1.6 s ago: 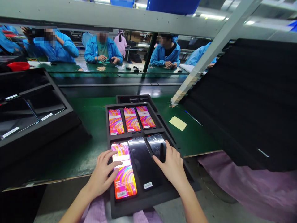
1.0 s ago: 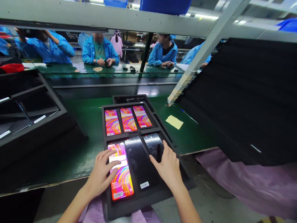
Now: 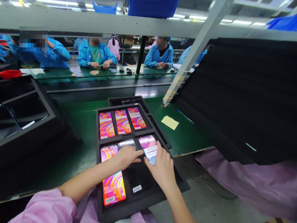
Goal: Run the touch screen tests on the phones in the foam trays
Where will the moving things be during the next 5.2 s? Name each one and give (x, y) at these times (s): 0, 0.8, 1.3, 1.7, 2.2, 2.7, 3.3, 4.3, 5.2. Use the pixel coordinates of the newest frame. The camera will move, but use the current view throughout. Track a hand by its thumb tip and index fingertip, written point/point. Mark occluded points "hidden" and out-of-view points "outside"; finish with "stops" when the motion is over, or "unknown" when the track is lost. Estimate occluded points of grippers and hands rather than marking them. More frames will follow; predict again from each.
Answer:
right hand: (149, 155)/(158, 141) (148, 159)/(156, 145) (143, 161)/(156, 143) (165, 166)/(167, 147) (157, 149)/(153, 139) (143, 178)/(139, 171) (136, 117)/(134, 117) (159, 155)/(152, 158) (163, 160)/(164, 142)

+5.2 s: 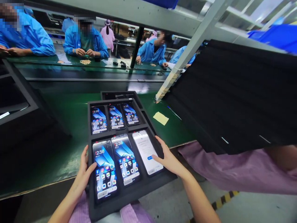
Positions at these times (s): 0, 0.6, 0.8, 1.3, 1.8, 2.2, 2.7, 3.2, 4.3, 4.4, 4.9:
left hand: (94, 158)/(86, 146) (92, 153)/(85, 140) (94, 155)/(85, 141) (94, 129)/(96, 124) (92, 127)/(94, 124) (90, 130)/(93, 125) (94, 175)/(86, 153) (92, 170)/(85, 151) (94, 128)/(93, 120) (94, 128)/(93, 121) (94, 128)/(95, 121)
right hand: (154, 154)/(155, 137) (149, 156)/(154, 135) (146, 161)/(152, 136) (132, 126)/(130, 122) (115, 125)/(112, 122) (121, 128)/(117, 124) (127, 178)/(120, 173) (133, 167)/(126, 160) (146, 150)/(145, 136) (145, 138)/(142, 131) (130, 120)/(127, 118)

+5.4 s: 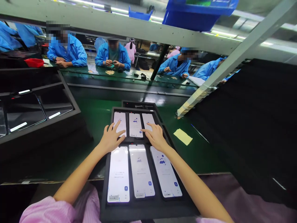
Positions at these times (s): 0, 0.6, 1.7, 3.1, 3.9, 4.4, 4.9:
left hand: (123, 136)/(125, 132) (114, 147)/(115, 138) (115, 191)/(126, 183) (115, 129)/(111, 118) stops
right hand: (146, 132)/(140, 132) (163, 133)/(156, 132) (186, 196)/(173, 185) (128, 129)/(123, 132) (129, 130)/(123, 132) (134, 128)/(128, 128) (133, 128)/(127, 128)

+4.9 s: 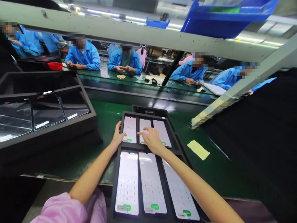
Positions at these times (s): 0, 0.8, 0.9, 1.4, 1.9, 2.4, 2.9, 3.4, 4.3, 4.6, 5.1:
left hand: (126, 135)/(121, 121) (126, 135)/(122, 122) (126, 135)/(122, 122) (125, 137)/(122, 122) (136, 136)/(140, 131) (143, 139)/(147, 137) (143, 137)/(145, 140) (142, 137)/(144, 136) (143, 137)/(143, 139) (155, 139)/(155, 139) (162, 141)/(161, 140)
right hand: (144, 134)/(137, 134) (136, 128)/(132, 127) (136, 129)/(132, 127) (138, 128)/(133, 127) (161, 136)/(152, 136) (158, 139)/(150, 140) (158, 139)/(151, 141) (156, 137)/(148, 136) (165, 137)/(156, 137) (176, 139)/(167, 140) (176, 141)/(168, 143)

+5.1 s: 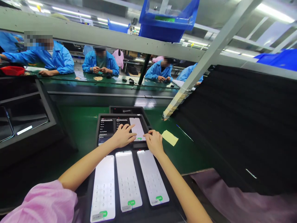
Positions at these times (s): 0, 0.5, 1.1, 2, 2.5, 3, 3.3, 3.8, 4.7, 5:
left hand: (136, 137)/(136, 136) (135, 136)/(135, 135) (135, 136)/(136, 134) (124, 138)/(129, 135) (92, 202)/(85, 174) (94, 205)/(90, 174) (94, 205)/(90, 174) (93, 199)/(91, 173) (99, 204)/(102, 181) outside/(125, 203)
right hand: (148, 135)/(142, 138) (145, 134)/(140, 134) (148, 134)/(143, 136) (150, 134)/(144, 136) (121, 214)/(110, 204) (116, 210)/(108, 205) (116, 211)/(109, 207) (113, 211)/(104, 201) (148, 205)/(137, 195) (147, 206)/(136, 197)

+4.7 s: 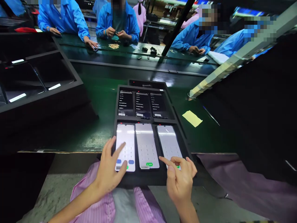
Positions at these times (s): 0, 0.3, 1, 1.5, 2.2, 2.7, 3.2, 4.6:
left hand: (123, 160)/(125, 144) (141, 179)/(145, 163) (143, 178)/(146, 160) (147, 176)/(145, 161) (147, 171)/(146, 158) (147, 173)/(144, 161) (168, 181)/(166, 160) (176, 175)/(172, 158)
right hand: (170, 168)/(159, 159) (167, 169)/(156, 161) (166, 166)/(156, 159) (166, 165)/(157, 160) (169, 167)/(158, 163) (168, 166)/(157, 161) (197, 165)/(183, 159) (192, 166)/(179, 159)

